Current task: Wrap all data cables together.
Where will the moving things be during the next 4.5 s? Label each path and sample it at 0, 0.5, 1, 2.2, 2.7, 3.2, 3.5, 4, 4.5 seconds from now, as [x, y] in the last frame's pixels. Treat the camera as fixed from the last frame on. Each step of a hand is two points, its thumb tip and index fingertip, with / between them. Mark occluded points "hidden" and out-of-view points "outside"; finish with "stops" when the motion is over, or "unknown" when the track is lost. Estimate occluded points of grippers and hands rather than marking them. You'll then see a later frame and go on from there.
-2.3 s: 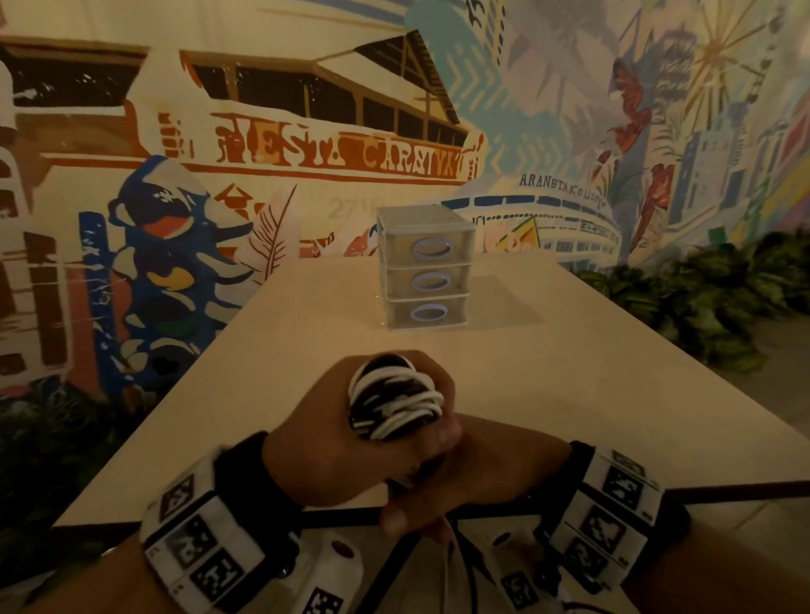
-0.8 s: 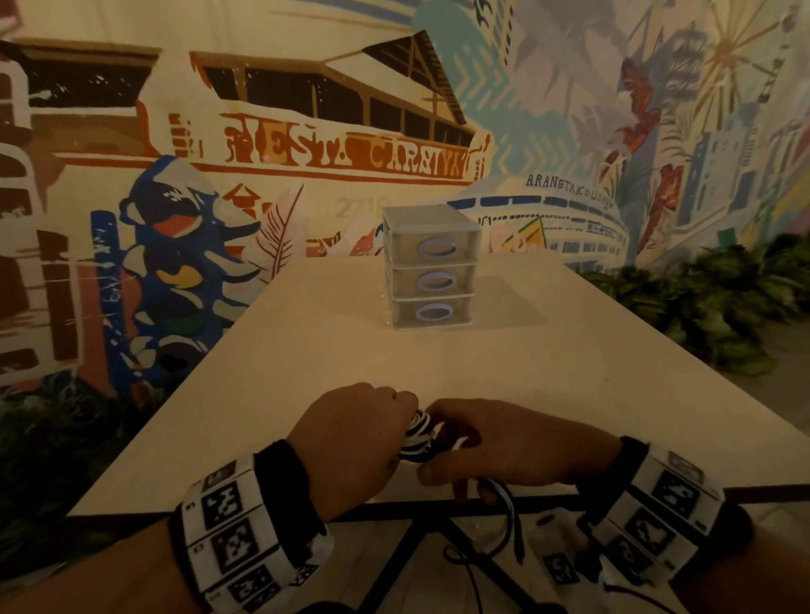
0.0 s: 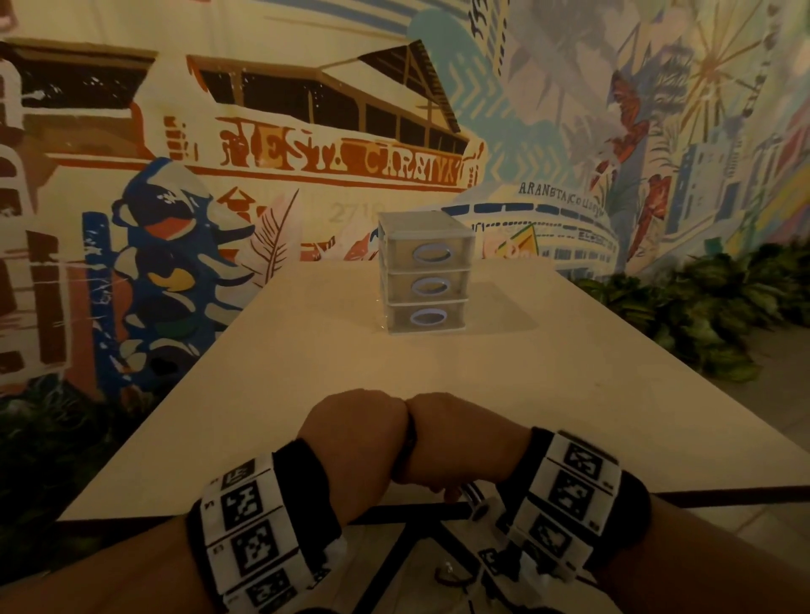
bundle of black and white data cables: [408, 443] [414, 434] [422, 443] [427, 401] [404, 357] [395, 391] [355, 343] [305, 314] [359, 338]
left hand: [381, 449]/[379, 444] [395, 432]/[399, 414] [412, 443]/[425, 395] [450, 475]/[493, 364] [458, 379]/[448, 368] [401, 400]/[391, 400] [395, 346]/[392, 345] [332, 289]/[340, 294] [409, 336]/[413, 321]
right hand: [401, 462]/[422, 479] [398, 471]/[408, 464] [398, 461]/[430, 472] [419, 477]/[435, 470] [391, 433]/[419, 469] [441, 398]/[443, 434] [418, 420]/[407, 454] [381, 474]/[391, 508] [394, 454]/[380, 483]

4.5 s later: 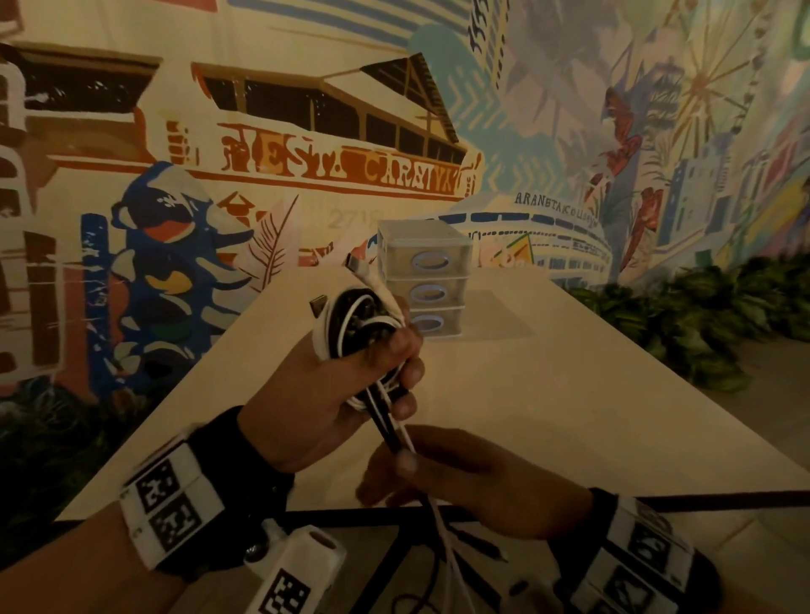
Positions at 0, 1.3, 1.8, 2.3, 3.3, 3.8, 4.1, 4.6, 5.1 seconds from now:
bundle of black and white data cables: [362, 342] [408, 499] [411, 510] [405, 475] [414, 447] [421, 439] [419, 431] [409, 391] [393, 388]
left hand: [411, 340]/[415, 326] [356, 536]/[376, 507] [389, 517]/[385, 511] [375, 462]/[393, 443] [405, 446]/[421, 386] [399, 433]/[405, 413] [403, 446]/[412, 415] [433, 434]/[452, 377] [442, 410]/[450, 410]
right hand: [394, 454]/[379, 483] [423, 485]/[450, 486] [406, 471]/[442, 500] [432, 466]/[429, 469] [403, 474]/[426, 472] [396, 496]/[409, 487] [398, 459]/[418, 464] [399, 447]/[371, 411] [388, 466]/[375, 425]

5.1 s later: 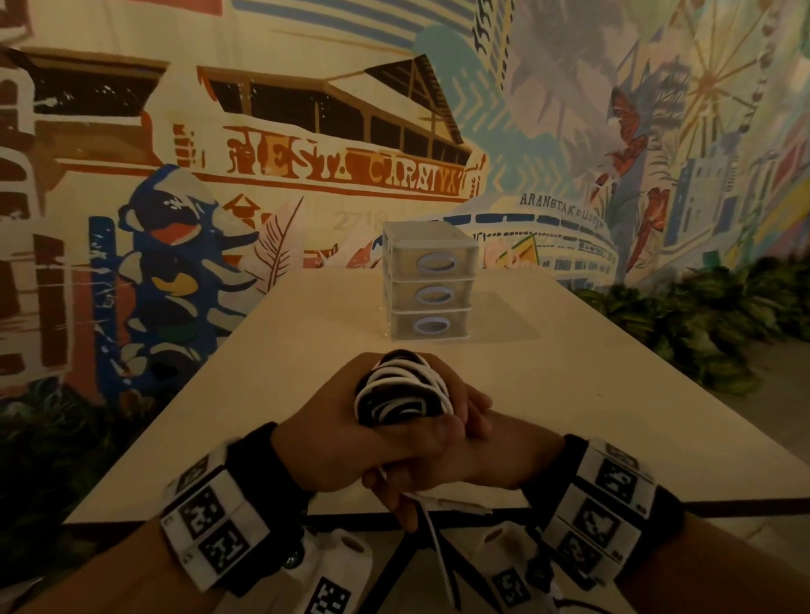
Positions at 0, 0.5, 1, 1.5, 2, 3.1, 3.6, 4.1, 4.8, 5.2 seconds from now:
bundle of black and white data cables: [402, 392] [356, 343] [329, 352] [392, 436] [427, 442] [414, 450] [412, 436] [400, 411] stops
left hand: [453, 415]/[462, 415] [401, 338]/[405, 329] [375, 351]/[373, 345] [403, 453]/[399, 435] [414, 460]/[415, 437] [397, 451]/[405, 425] [393, 471]/[409, 421] [425, 443]/[388, 336] [360, 345]/[389, 335] [350, 351]/[380, 335]
right hand: [397, 471]/[383, 429] [377, 452]/[389, 498] [415, 431]/[402, 481] [418, 435]/[405, 467] [408, 504]/[400, 494] [393, 480]/[416, 494] [394, 476]/[399, 482] [397, 451]/[408, 462] [375, 444]/[381, 458] [372, 425]/[368, 422]

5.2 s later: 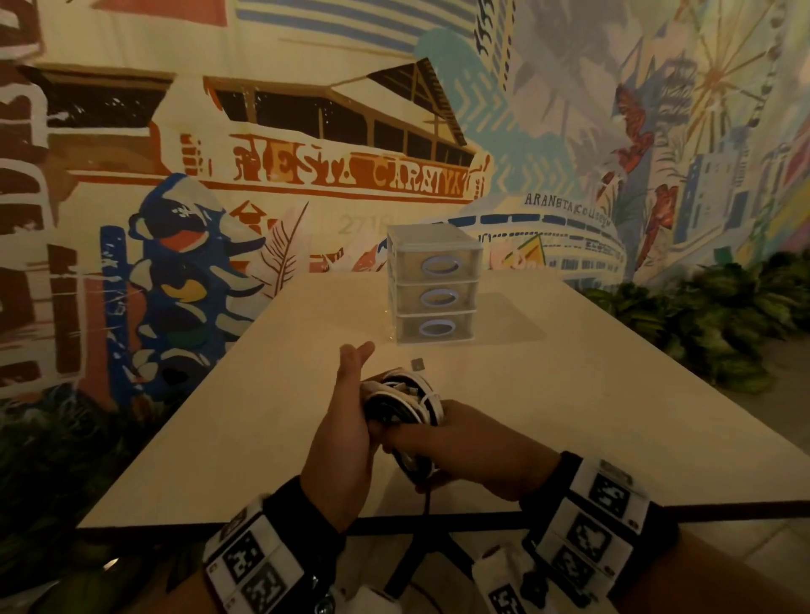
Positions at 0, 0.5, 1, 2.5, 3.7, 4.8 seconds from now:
bundle of black and white data cables: [404, 411] [413, 402] [421, 406] [379, 418] [414, 438] [420, 403]
left hand: [353, 355]/[383, 339] [368, 347]/[436, 369] [375, 378]/[414, 345] [379, 429]/[393, 391] [418, 461]/[412, 414] [404, 461]/[415, 370]
right hand: [376, 429]/[373, 426] [383, 419]/[375, 414] [381, 427]/[367, 416] [426, 435]/[396, 458] [397, 479]/[393, 468] [422, 457]/[424, 454]

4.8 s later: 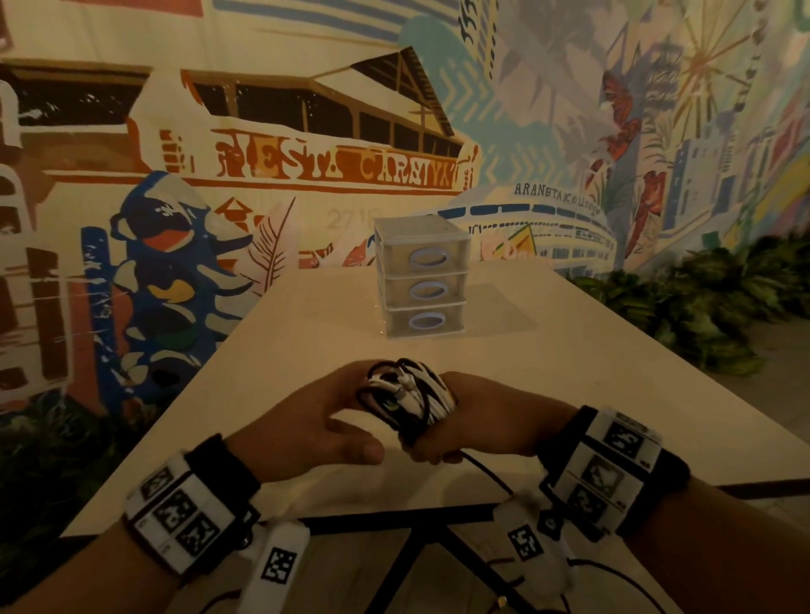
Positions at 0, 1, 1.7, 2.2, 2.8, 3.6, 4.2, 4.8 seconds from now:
bundle of black and white data cables: [406, 398] [384, 420] [393, 408] [387, 433] [391, 445] [410, 420] [405, 410] [401, 440]
left hand: [390, 457]/[402, 365] [419, 442]/[444, 397] [434, 428]/[442, 402] [397, 446]/[388, 420] [367, 467]/[377, 443] [396, 446]/[408, 390] [409, 425]/[420, 322] [393, 444]/[390, 415]
right hand: [410, 452]/[412, 449] [375, 489]/[346, 469] [381, 494]/[370, 463] [424, 450]/[397, 462] [409, 436]/[400, 458] [385, 472]/[390, 464] [400, 446]/[401, 436] [384, 489]/[386, 439]

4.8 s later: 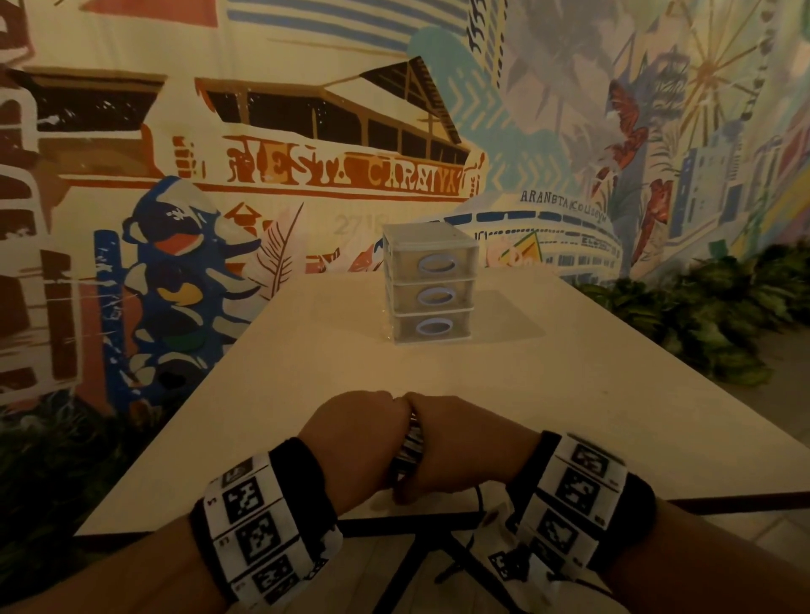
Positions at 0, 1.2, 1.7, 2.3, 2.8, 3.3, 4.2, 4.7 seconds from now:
bundle of black and white data cables: [410, 446] [406, 414] [405, 414] [392, 418] [419, 436] [418, 426] [414, 429] [420, 389]
left hand: [402, 449]/[399, 420] [445, 465]/[474, 387] [448, 436]/[456, 415] [399, 433]/[390, 416] [398, 441]/[408, 416] [402, 434]/[417, 392] [399, 425]/[413, 400] [413, 452]/[399, 335]
right hand: [394, 494]/[395, 445] [393, 482]/[368, 466] [402, 514]/[362, 455] [427, 423]/[432, 458] [414, 486]/[402, 466] [406, 459]/[418, 462] [390, 479]/[395, 471] [413, 435]/[427, 441]

